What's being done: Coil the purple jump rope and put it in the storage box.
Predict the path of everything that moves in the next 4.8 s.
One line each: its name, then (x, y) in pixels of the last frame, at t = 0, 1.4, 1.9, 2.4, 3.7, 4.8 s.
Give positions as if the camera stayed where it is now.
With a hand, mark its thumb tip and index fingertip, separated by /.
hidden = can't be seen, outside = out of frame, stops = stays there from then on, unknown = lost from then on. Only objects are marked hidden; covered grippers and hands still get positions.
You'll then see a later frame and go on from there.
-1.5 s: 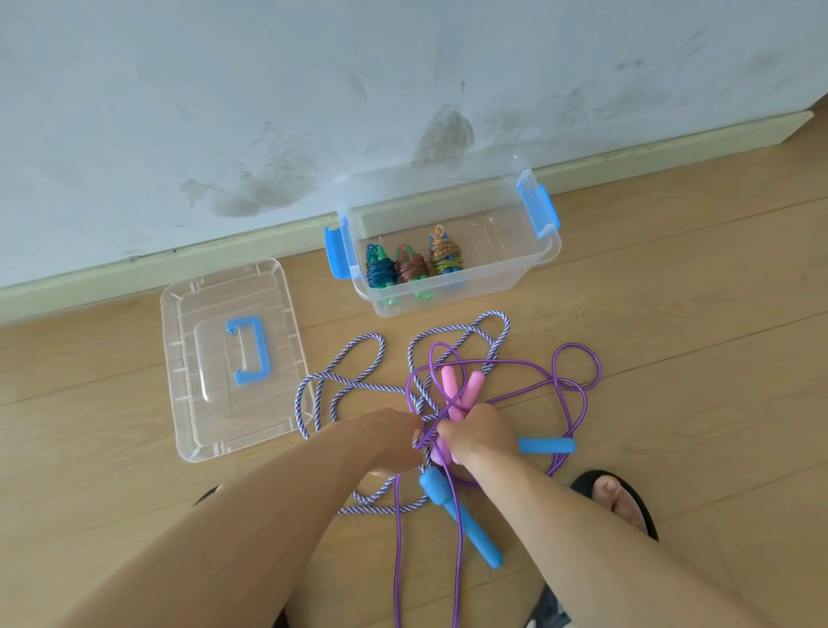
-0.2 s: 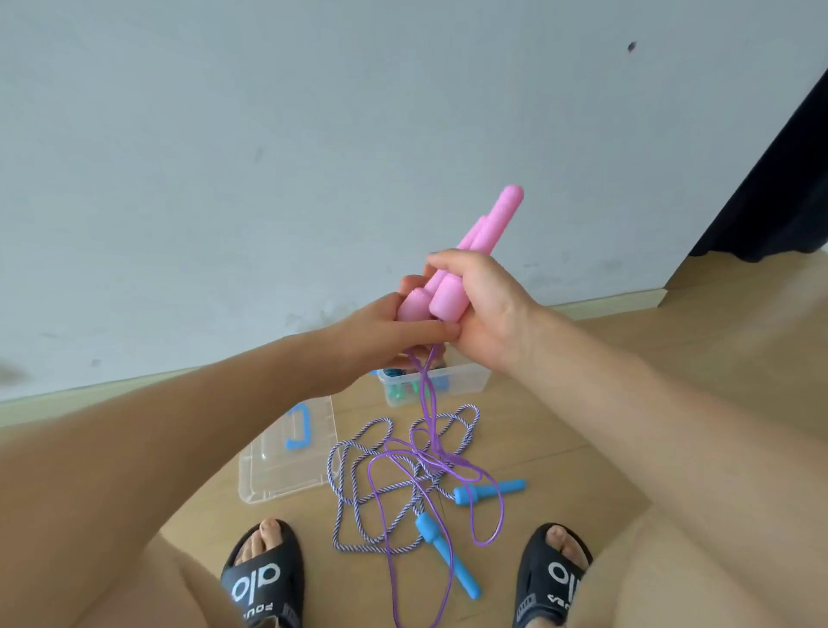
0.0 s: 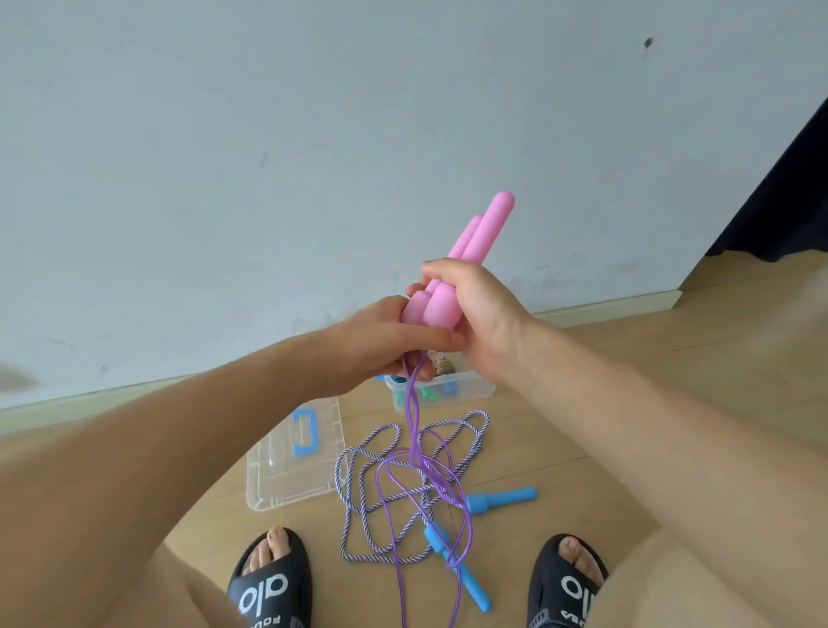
purple jump rope with pink handles: (440, 298) (388, 306) (378, 305) (395, 304) (374, 250) (455, 347)
left hand: (461, 347)/(454, 340) (405, 350)/(398, 257) (376, 320)/(358, 306) (395, 319)/(373, 298) (357, 285)/(334, 298) (406, 346)/(389, 334)
right hand: (419, 270)/(417, 288) (398, 276)/(391, 307) (397, 282)/(407, 293) (402, 270)/(399, 288) (427, 283)/(424, 268) (412, 280)/(462, 306)

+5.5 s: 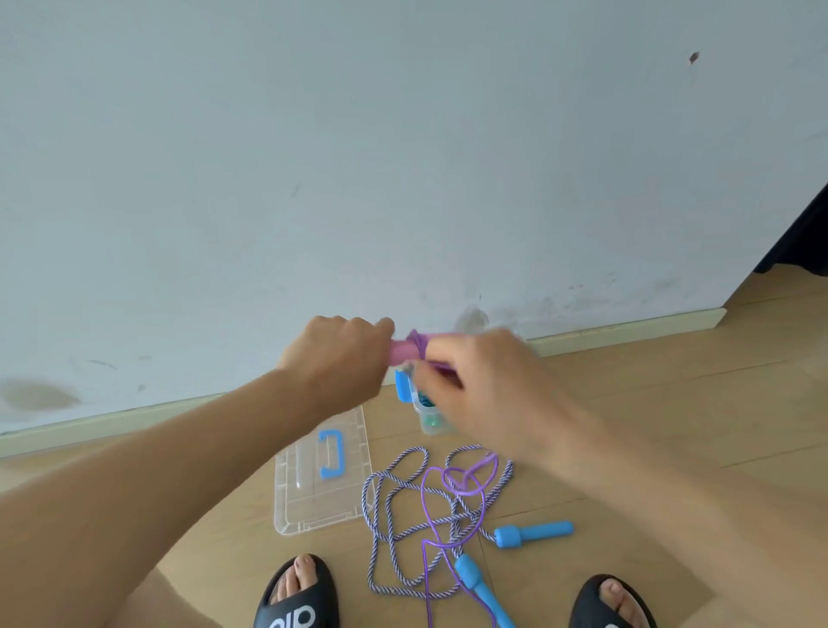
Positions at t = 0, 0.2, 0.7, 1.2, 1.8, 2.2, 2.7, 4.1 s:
purple jump rope with pink handles: (414, 348) (454, 387) (426, 306) (412, 385) (451, 327) (405, 347) (473, 403) (416, 377)
left hand: (381, 344)/(373, 341) (410, 369)/(401, 366) (394, 314)/(376, 318) (377, 369)/(377, 369) (425, 342)/(401, 344) (372, 345)/(359, 345) (438, 409)/(427, 402) (368, 373)/(370, 374)
right hand: (414, 356)/(461, 385) (431, 311)/(502, 329) (437, 343)/(460, 368) (382, 386)/(441, 400) (442, 353)/(457, 366) (411, 372)/(471, 408) (417, 286)/(492, 301) (395, 412)/(453, 435)

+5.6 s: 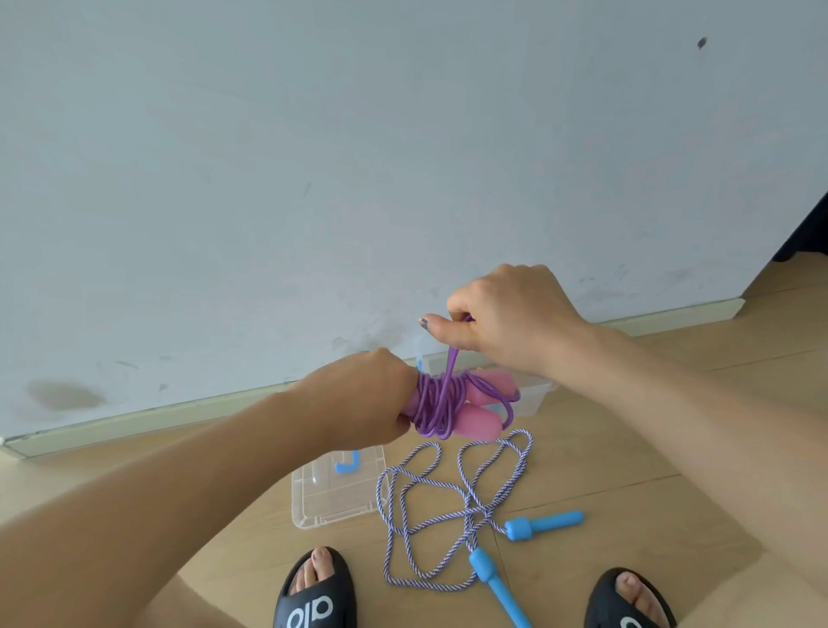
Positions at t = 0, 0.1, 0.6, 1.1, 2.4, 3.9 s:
purple jump rope with pink handles: (445, 404) (455, 421) (391, 309) (449, 399) (466, 451) (472, 440)
left hand: (402, 405)/(391, 405) (418, 419)/(407, 414) (382, 348)/(355, 349) (415, 403)/(399, 403) (433, 435)/(433, 429) (439, 454)/(414, 443)
right hand: (423, 309)/(490, 319) (425, 310)/(489, 320) (435, 358)/(454, 413) (423, 290)/(488, 304) (446, 304)/(482, 315) (456, 242)/(519, 279)

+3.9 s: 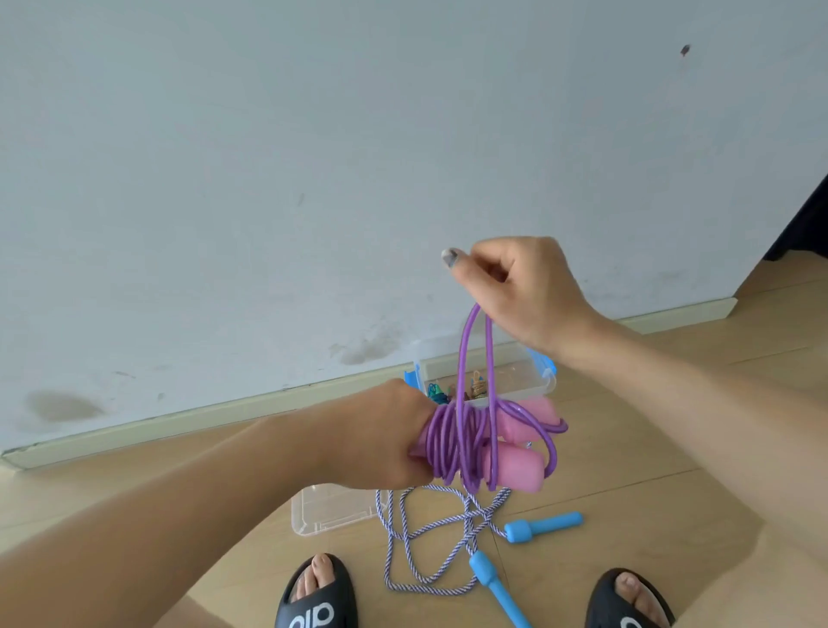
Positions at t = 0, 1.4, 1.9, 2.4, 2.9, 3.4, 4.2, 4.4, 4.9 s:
purple jump rope with pink handles: (466, 443) (411, 349) (444, 334) (432, 366) (418, 347) (410, 344) stops
left hand: (435, 458)/(410, 447) (387, 370)/(375, 379) (375, 365)/(392, 354) (477, 401)/(460, 344) (450, 366)/(439, 347) (436, 370)/(418, 340) (441, 324)/(429, 345) (450, 319)/(446, 337) (418, 298)/(431, 311)
right hand: (447, 249)/(508, 284) (453, 397)/(456, 413) (468, 264)/(457, 334) (424, 352)/(455, 401) (431, 339)/(438, 376) (463, 331)/(457, 342) (452, 301)/(448, 308) (423, 333)/(432, 304) (455, 276)/(459, 311)

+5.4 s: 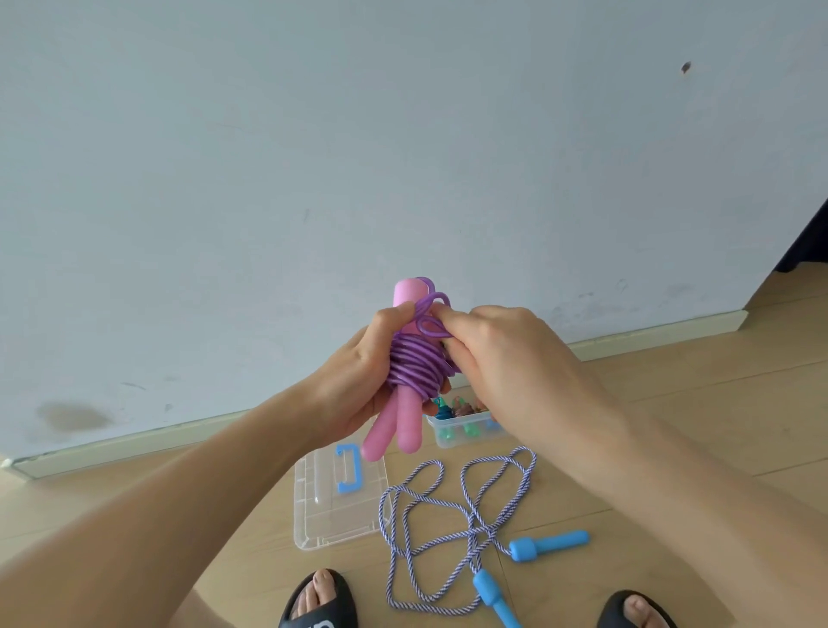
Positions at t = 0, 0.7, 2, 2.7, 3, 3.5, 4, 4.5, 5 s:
purple jump rope with pink handles: (417, 361) (405, 361) (394, 363) (409, 357) (405, 362) (420, 348) (450, 347) (453, 338) (455, 332)
left hand: (418, 310)/(450, 352) (421, 316)/(436, 333) (413, 301)/(444, 354) (410, 291)/(421, 310) (413, 288)/(429, 315) (404, 303)/(438, 329) (393, 326)/(417, 313) (411, 304)/(397, 327) (403, 337)/(396, 333)
right hand: (449, 333)/(437, 330) (438, 331)/(423, 316) (430, 327)/(444, 337) (450, 322)/(423, 303) (436, 335)/(411, 334) (398, 362)/(448, 306) (424, 385)/(409, 355) (419, 379)/(438, 370) (443, 374)/(449, 356)

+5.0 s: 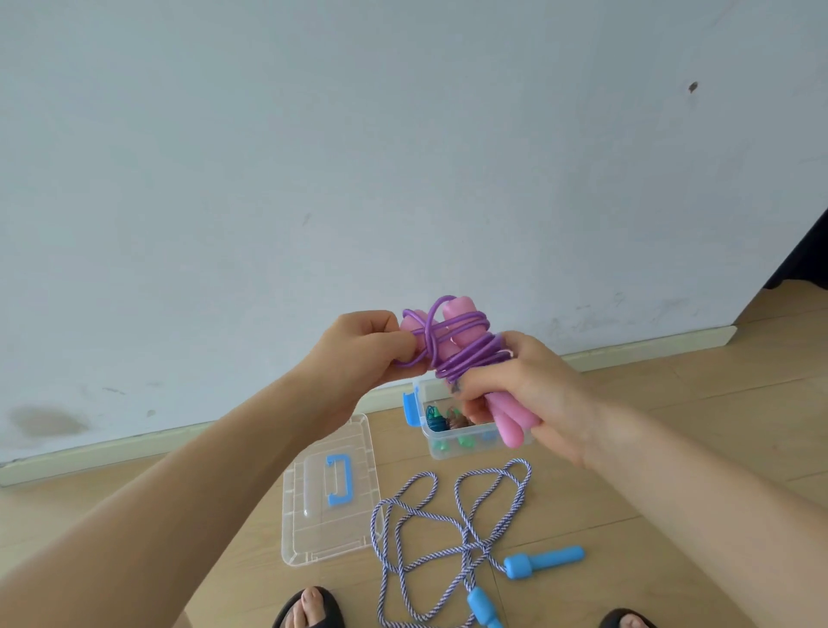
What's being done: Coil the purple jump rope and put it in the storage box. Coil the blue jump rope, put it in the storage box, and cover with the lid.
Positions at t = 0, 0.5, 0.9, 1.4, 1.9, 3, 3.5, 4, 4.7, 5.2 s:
purple jump rope with pink handles: (468, 354) (464, 347) (489, 338) (503, 369) (493, 390) (507, 406) stops
striped jump rope with blue handles: (464, 546) (464, 546) (464, 546) (464, 546) (464, 546) (472, 575) (447, 540) (430, 456) (431, 396) (437, 377)
left hand: (410, 354)/(404, 351) (409, 346)/(414, 329) (432, 329)/(434, 339) (456, 404)/(447, 403) (472, 419)/(458, 417) (495, 564)/(471, 578) (476, 552)/(473, 528) (411, 506)/(432, 440) (406, 414)/(438, 378) (426, 393)/(431, 351)
right hand: (453, 396)/(458, 376) (448, 408)/(475, 383) (470, 387)/(486, 374) (501, 390)/(508, 382) (500, 406)/(504, 393) (493, 591)/(481, 590) (517, 503)/(470, 469) (472, 490)/(461, 470) (435, 386)/(441, 388) (449, 345)/(454, 377)

